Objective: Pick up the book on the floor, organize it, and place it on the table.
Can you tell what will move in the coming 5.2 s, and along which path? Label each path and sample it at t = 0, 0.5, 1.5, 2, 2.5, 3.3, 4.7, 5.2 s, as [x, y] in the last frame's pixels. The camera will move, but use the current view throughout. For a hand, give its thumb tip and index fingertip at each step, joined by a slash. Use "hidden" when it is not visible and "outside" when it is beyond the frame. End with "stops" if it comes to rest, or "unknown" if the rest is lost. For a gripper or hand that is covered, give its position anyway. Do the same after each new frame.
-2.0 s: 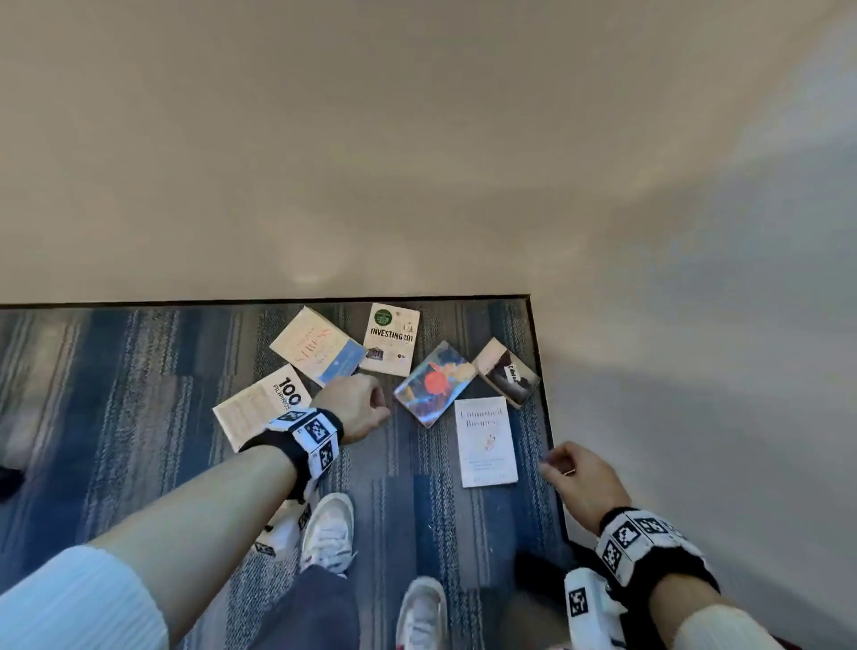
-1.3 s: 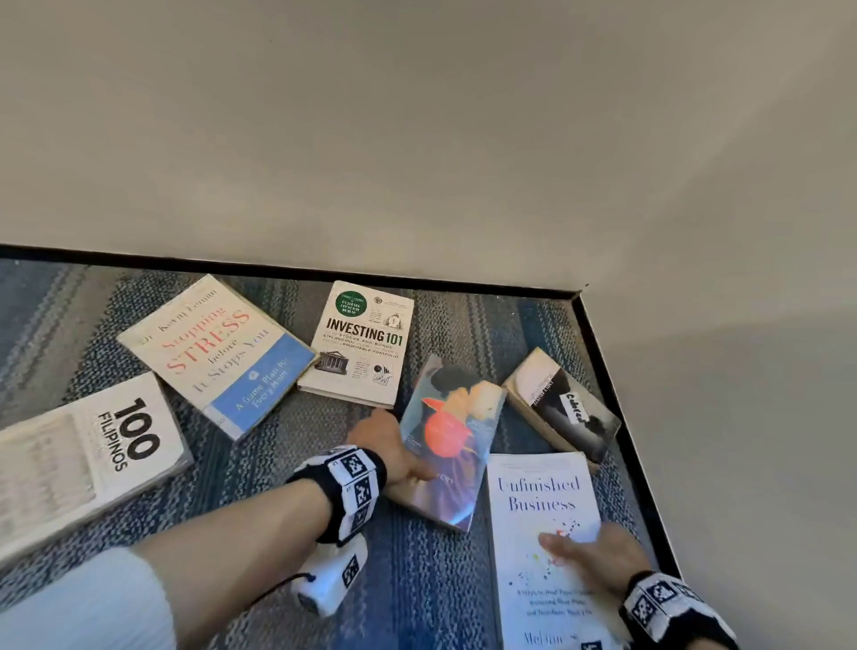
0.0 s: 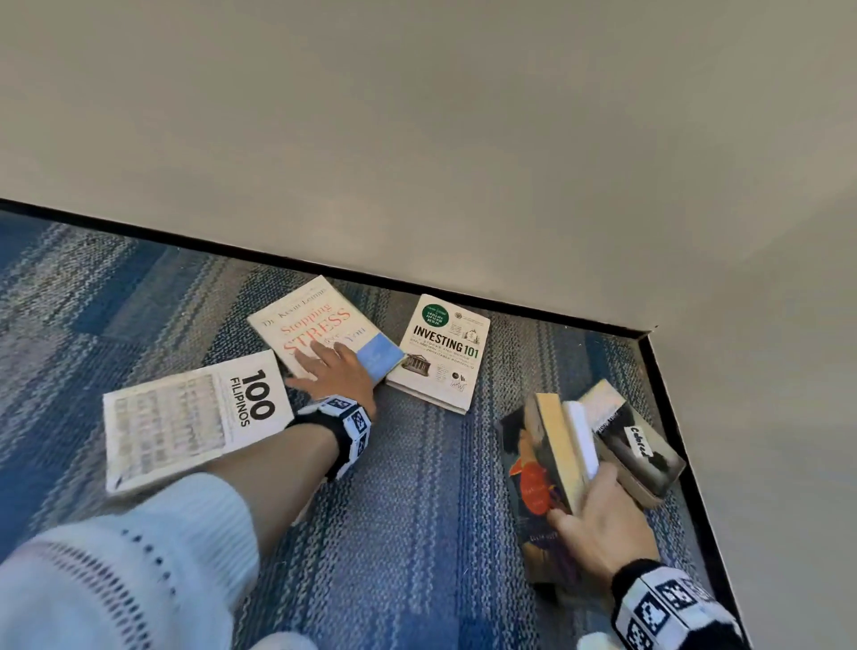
white Unfinished Business book: [580, 440] [604, 446] [566, 578] [559, 563] [579, 434] hidden hidden hidden
colorful Ellis Avery book with orange circle: [540, 489] [553, 491] [593, 480] [587, 460] [557, 469] [515, 493] [499, 560] [499, 560]
cream and blue Stopping Stress book: [325, 334] [330, 323] [471, 487] [495, 467] [596, 416] hidden hidden hidden
white Investing 101 book: [439, 352] [439, 352] [439, 352] [439, 352] [439, 352] [439, 352] [530, 348] [449, 371]
dark Wuthering Heights book with label: [633, 440] [633, 440] [633, 440] [633, 440] [633, 440] [633, 440] [700, 379] [464, 467]
left hand: [350, 372]/[332, 343] [355, 356]/[348, 349] [448, 458]/[447, 445] [532, 414]/[517, 458] [542, 506]/[520, 409] [503, 421]/[461, 413] [532, 332]/[504, 343] [324, 388]/[288, 360]
right hand: [545, 503]/[586, 488] [564, 494]/[603, 477] [612, 483]/[577, 470] [599, 475]/[579, 446] [532, 510]/[566, 460] [541, 479]/[554, 502] [795, 358]/[732, 344] [456, 404]/[476, 403]

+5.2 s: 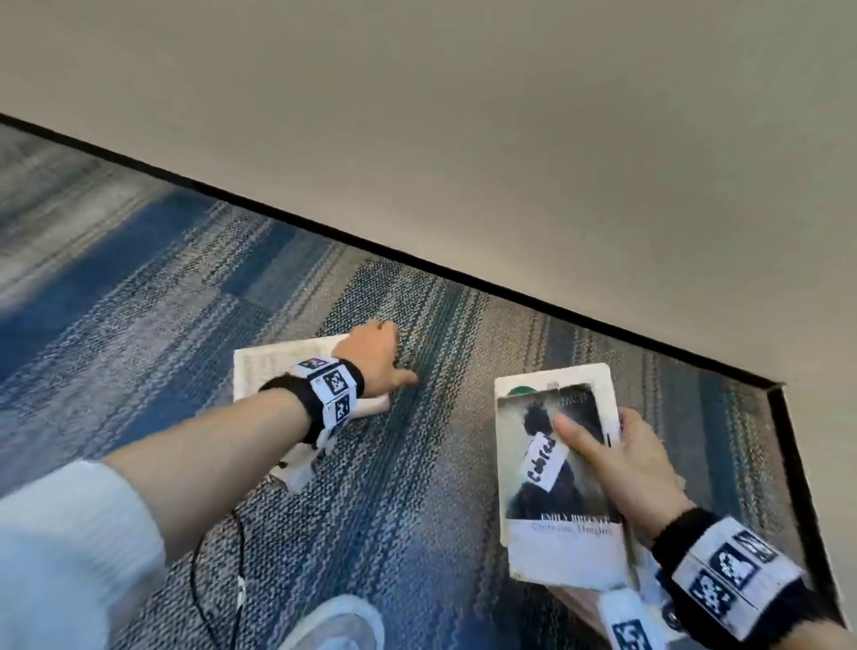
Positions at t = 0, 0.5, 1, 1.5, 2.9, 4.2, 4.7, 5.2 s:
white Investing 101 book: [552, 382] [482, 413] [603, 459] [748, 513] [756, 461] [657, 490] [628, 489] [596, 458]
dark Wuthering Heights book with label: [558, 482] [546, 466] [751, 570] outside [727, 551] [825, 561] [688, 541] [633, 529]
white 100 Filipinos book: [301, 378] [336, 406] [613, 449] [635, 493] [748, 492] hidden [643, 486] hidden
left hand: [423, 376]/[391, 344] [357, 395]/[336, 363] [625, 408]/[624, 422] [658, 492]/[644, 461] [696, 572]/[659, 462] [669, 411]/[631, 416] [723, 507]/[650, 455] [656, 489]/[606, 477]
right hand: [560, 415]/[579, 419] [558, 404]/[547, 406] [815, 523]/[739, 493] outside [710, 574]/[732, 529] [856, 526]/[825, 520] [729, 502]/[707, 516] [679, 503]/[630, 496]

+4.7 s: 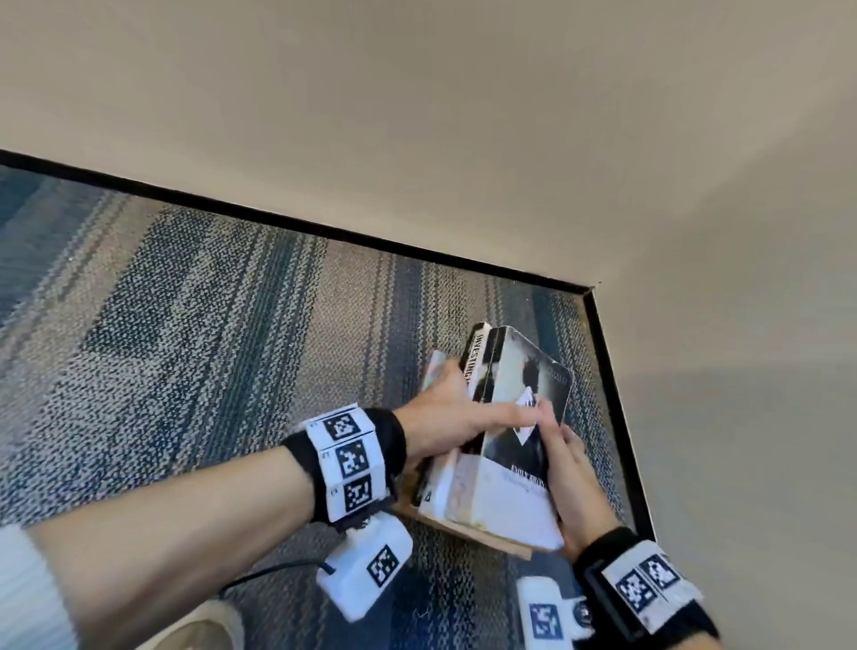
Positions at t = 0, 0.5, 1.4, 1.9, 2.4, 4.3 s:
colorful Ellis Avery book with orange circle: [466, 535] [450, 481] hidden hidden hidden hidden
white Investing 101 book: [462, 409] [437, 387] [444, 392] hidden hidden hidden
dark Wuthering Heights book with label: [516, 440] [479, 439] [519, 417] hidden hidden hidden
left hand: [532, 404]/[484, 372] [488, 402]/[455, 401] [525, 370]/[440, 337] unknown
right hand: [538, 399]/[533, 413] [508, 409]/[473, 413] [547, 352]/[502, 362] unknown

